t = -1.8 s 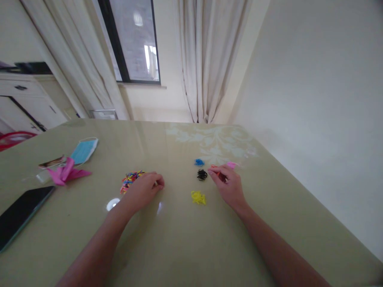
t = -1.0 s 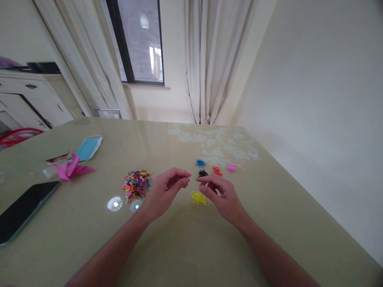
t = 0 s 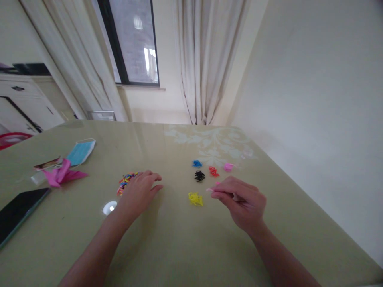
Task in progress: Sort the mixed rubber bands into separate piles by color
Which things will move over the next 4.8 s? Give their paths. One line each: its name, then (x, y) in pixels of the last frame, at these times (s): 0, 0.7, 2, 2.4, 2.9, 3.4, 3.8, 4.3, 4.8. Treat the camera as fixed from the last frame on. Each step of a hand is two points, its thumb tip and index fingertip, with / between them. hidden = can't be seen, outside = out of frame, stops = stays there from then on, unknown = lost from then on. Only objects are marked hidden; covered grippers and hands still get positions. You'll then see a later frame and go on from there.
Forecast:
yellow rubber band: hidden hidden (193, 191) (202, 185) (195, 197) hidden hidden hidden hidden
pink rubber band: hidden hidden hidden hidden hidden (190, 191) (193, 192) (219, 187) (217, 186)
blue rubber band: hidden hidden hidden hidden hidden hidden hidden (160, 185) (167, 182)
left hand: (160, 184)/(162, 182) (154, 182)/(155, 186) (191, 189)/(192, 190) (160, 185)/(161, 187) (158, 181)/(162, 185) (189, 190)/(190, 190) (194, 194)/(192, 192) (155, 185)/(158, 185) (161, 183)/(164, 186)
right hand: (212, 192)/(211, 191) (217, 176)/(219, 183) (196, 190)/(196, 194) (206, 185)/(206, 189) (198, 196)/(198, 199) (191, 195)/(193, 193) (193, 194)/(193, 195) (219, 185)/(218, 188) (214, 183)/(218, 188)

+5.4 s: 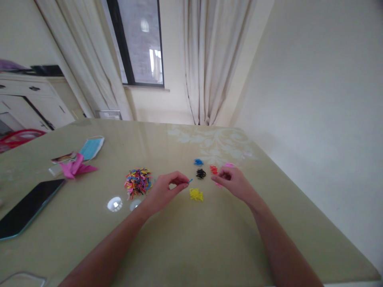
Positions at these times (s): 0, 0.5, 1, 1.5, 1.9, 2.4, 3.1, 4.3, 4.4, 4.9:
blue rubber band: (191, 181) (200, 182) (208, 170) (195, 150) (198, 161) hidden hidden hidden hidden hidden
black rubber band: hidden hidden hidden hidden hidden (181, 174) (188, 170) (199, 174) hidden hidden
red rubber band: hidden hidden hidden hidden hidden hidden hidden (176, 174) (179, 174) (184, 175)
left hand: (188, 184)/(188, 183) (183, 183)/(183, 181) (151, 181)/(153, 178) (158, 173)/(161, 176) (173, 174)/(177, 176) (181, 176)/(178, 172) (168, 177)/(170, 178) (172, 173)/(174, 176) (176, 173)/(178, 175) (183, 176)/(184, 176)
right hand: (211, 177)/(217, 183) (202, 182)/(200, 181) (211, 170)/(212, 164) (197, 151)/(195, 148) (200, 160)/(198, 161) (181, 178)/(182, 175) (193, 170)/(194, 177) (199, 174)/(202, 174) (193, 174)/(196, 175) (188, 176)/(187, 178)

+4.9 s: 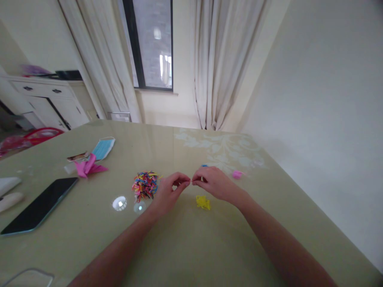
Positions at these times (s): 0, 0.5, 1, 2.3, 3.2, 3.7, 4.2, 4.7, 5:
red rubber band: (191, 181) (206, 173) (222, 174) hidden hidden hidden hidden hidden hidden
yellow rubber band: hidden hidden hidden (196, 170) (201, 200) (198, 201) hidden hidden hidden
pink rubber band: hidden hidden hidden hidden hidden hidden hidden (185, 181) (202, 169)
left hand: (189, 182)/(190, 182) (165, 181)/(164, 180) (165, 177)/(166, 179) (176, 178)/(175, 178) (162, 174)/(162, 177) (167, 172)/(169, 172) (171, 171)/(172, 171) (185, 180)/(185, 175) (170, 181)/(170, 180)
right hand: (194, 182)/(194, 184) (210, 172)/(209, 175) (226, 172)/(224, 174) (199, 174)/(200, 176) (205, 203)/(205, 204) (197, 202)/(204, 198) (189, 189)/(197, 189) (189, 180)/(187, 181) (206, 168)/(204, 167)

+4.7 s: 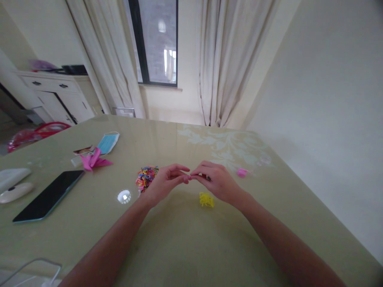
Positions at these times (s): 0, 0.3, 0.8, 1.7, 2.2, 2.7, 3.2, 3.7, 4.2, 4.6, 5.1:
pink rubber band: (189, 177) (207, 166) (226, 183) (230, 190) hidden hidden hidden hidden hidden hidden hidden
yellow rubber band: hidden hidden hidden hidden (192, 178) (193, 177) (207, 177) (201, 199) hidden hidden hidden
yellow rubber band: hidden hidden hidden hidden hidden hidden hidden hidden (187, 179) (190, 179) (204, 173)
left hand: (188, 176)/(189, 171) (173, 177)/(173, 176) (171, 175)/(172, 178) (182, 174)/(183, 177) (191, 177)/(190, 178) (192, 178)/(191, 177) (167, 176)/(166, 177) (168, 172)/(169, 175) (187, 174)/(186, 176) (191, 176)/(190, 179) (168, 177)/(168, 178)
right hand: (193, 176)/(191, 177) (211, 165)/(209, 164) (229, 182)/(227, 186) (234, 192)/(231, 194) (193, 179)/(193, 179) (197, 177)/(196, 179) (212, 179)/(212, 181) (207, 199)/(205, 201) (193, 186)/(197, 182) (194, 183)/(193, 183) (209, 174)/(208, 176)

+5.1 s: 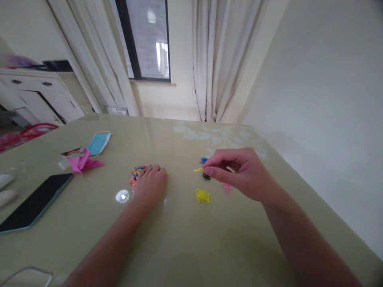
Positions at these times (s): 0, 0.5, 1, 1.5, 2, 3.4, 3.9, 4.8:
yellow rubber band: (199, 170) (201, 196) hidden hidden hidden hidden hidden hidden
red rubber band: hidden hidden hidden (188, 182) (189, 179) (221, 166) hidden hidden
yellow rubber band: hidden hidden hidden hidden hidden hidden (188, 176) (202, 173)
left hand: (164, 175)/(164, 176) (165, 174)/(166, 175) (168, 175)/(167, 177) (188, 181)/(188, 182) (187, 183)/(185, 182) (176, 171)/(176, 172) (188, 179)/(187, 179) (164, 172)/(165, 176)
right hand: (204, 171)/(203, 173) (203, 194)/(204, 197) (208, 205)/(206, 203) (191, 182)/(194, 181) (193, 178)/(194, 181) (220, 162)/(220, 165) (189, 177)/(190, 179) (206, 176)/(204, 171)

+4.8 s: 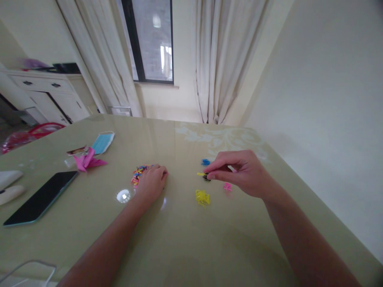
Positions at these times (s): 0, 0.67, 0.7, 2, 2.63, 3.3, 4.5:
yellow rubber band: (201, 174) (199, 199) (198, 199) hidden hidden hidden hidden
blue rubber band: hidden (181, 174) (183, 174) (206, 158) (208, 161) (204, 161) hidden
pink rubber band: hidden hidden hidden hidden hidden (176, 170) (220, 168)
left hand: (165, 173)/(166, 176) (182, 176)/(181, 175) (183, 177)/(181, 175) (162, 173)/(162, 177) (163, 173)/(163, 176) (173, 170)/(175, 172) (161, 174)/(164, 177)
right hand: (206, 176)/(204, 172) (200, 200)/(198, 200) (199, 198)/(198, 199) (210, 159)/(210, 160) (208, 160)/(208, 162) (202, 159)/(202, 160) (225, 169)/(224, 168)

